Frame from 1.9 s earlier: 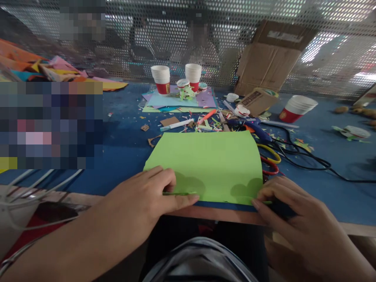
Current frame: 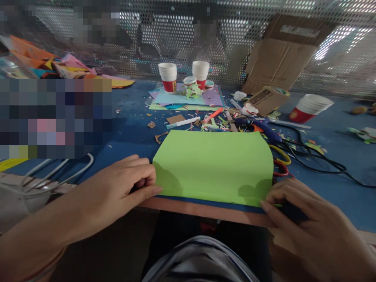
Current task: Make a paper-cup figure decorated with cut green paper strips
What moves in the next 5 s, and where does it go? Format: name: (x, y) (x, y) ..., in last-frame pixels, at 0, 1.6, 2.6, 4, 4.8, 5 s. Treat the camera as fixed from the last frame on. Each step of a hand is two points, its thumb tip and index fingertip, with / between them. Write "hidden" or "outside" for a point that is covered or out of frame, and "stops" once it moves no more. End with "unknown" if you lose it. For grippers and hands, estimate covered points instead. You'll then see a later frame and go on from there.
right hand: (263, 200)/(271, 212) (263, 201)/(271, 211) (267, 199)/(275, 209) (289, 212)/(289, 214) (286, 225)/(272, 213) (281, 223)/(272, 212)

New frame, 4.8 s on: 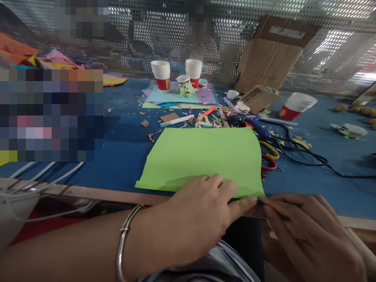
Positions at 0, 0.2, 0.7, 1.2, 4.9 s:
large green paper sheet: (203, 160) (204, 160) (204, 160) (207, 162) (194, 154)
left hand: (228, 220)/(254, 199) (217, 217)/(242, 198) (160, 216)/(196, 195) (164, 201)/(179, 181) (233, 190)/(229, 197)
right hand: (273, 214)/(261, 205) (269, 213)/(261, 203) (272, 212)/(262, 202) (280, 193)/(275, 189) unknown

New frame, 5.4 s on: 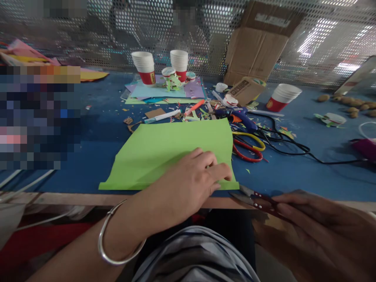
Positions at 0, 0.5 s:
left hand: (222, 183)/(229, 183) (220, 187)/(238, 186)

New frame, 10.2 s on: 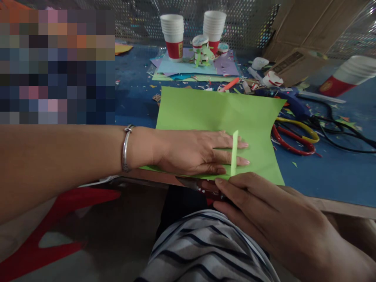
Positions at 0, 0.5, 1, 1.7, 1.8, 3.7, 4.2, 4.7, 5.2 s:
large green paper sheet: (216, 129) (216, 131) (216, 136) (217, 139) (217, 139) (213, 138) (220, 136) (217, 143) (217, 143)
dark red scissors: (203, 187) (191, 183) (186, 183) (189, 183) (188, 183) hidden hidden (307, 155) (298, 161)
narrow green paper strip: (234, 163) (234, 163) (234, 163) (234, 163) (234, 163) (234, 163) (244, 157) (239, 161) (254, 82)
left hand: (226, 173)/(248, 166) (225, 173)/(246, 165) (203, 169)/(229, 161) (200, 173)/(227, 161) (200, 173)/(228, 162) (199, 170)/(222, 160) (208, 158)/(218, 162) (226, 157)/(228, 161) (276, 86)/(251, 71)
right hand: (231, 209)/(211, 192) (211, 206)/(201, 192) (205, 205)/(195, 191) (209, 206)/(195, 189) (209, 206)/(194, 187) unknown

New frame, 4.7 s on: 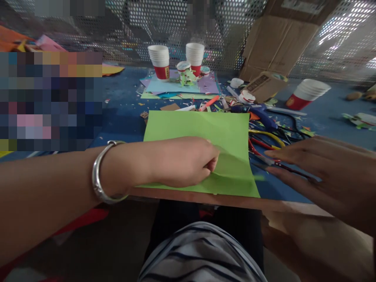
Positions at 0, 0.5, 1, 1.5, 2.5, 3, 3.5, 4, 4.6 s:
dark red scissors: (278, 163) (272, 169) stops
narrow green paper strip: (219, 172) (224, 104) (220, 105) (235, 106) (239, 111) (237, 113) (236, 121) (236, 124) (231, 132)
left hand: (206, 169)/(208, 173) (238, 109)/(221, 96) (225, 103)/(214, 102) (224, 129)/(223, 124) (234, 137)/(226, 135) (236, 128)/(226, 135) (239, 147)/(230, 139) (240, 152)/(231, 142) (235, 129)/(226, 138)
right hand: (271, 167)/(259, 155) (241, 126)/(228, 114) (224, 133)/(213, 132) (232, 112)/(231, 118) (239, 103)/(250, 78) (237, 103)/(242, 82) (239, 107)/(244, 88) (240, 107)/(241, 92) (236, 106)/(237, 97)

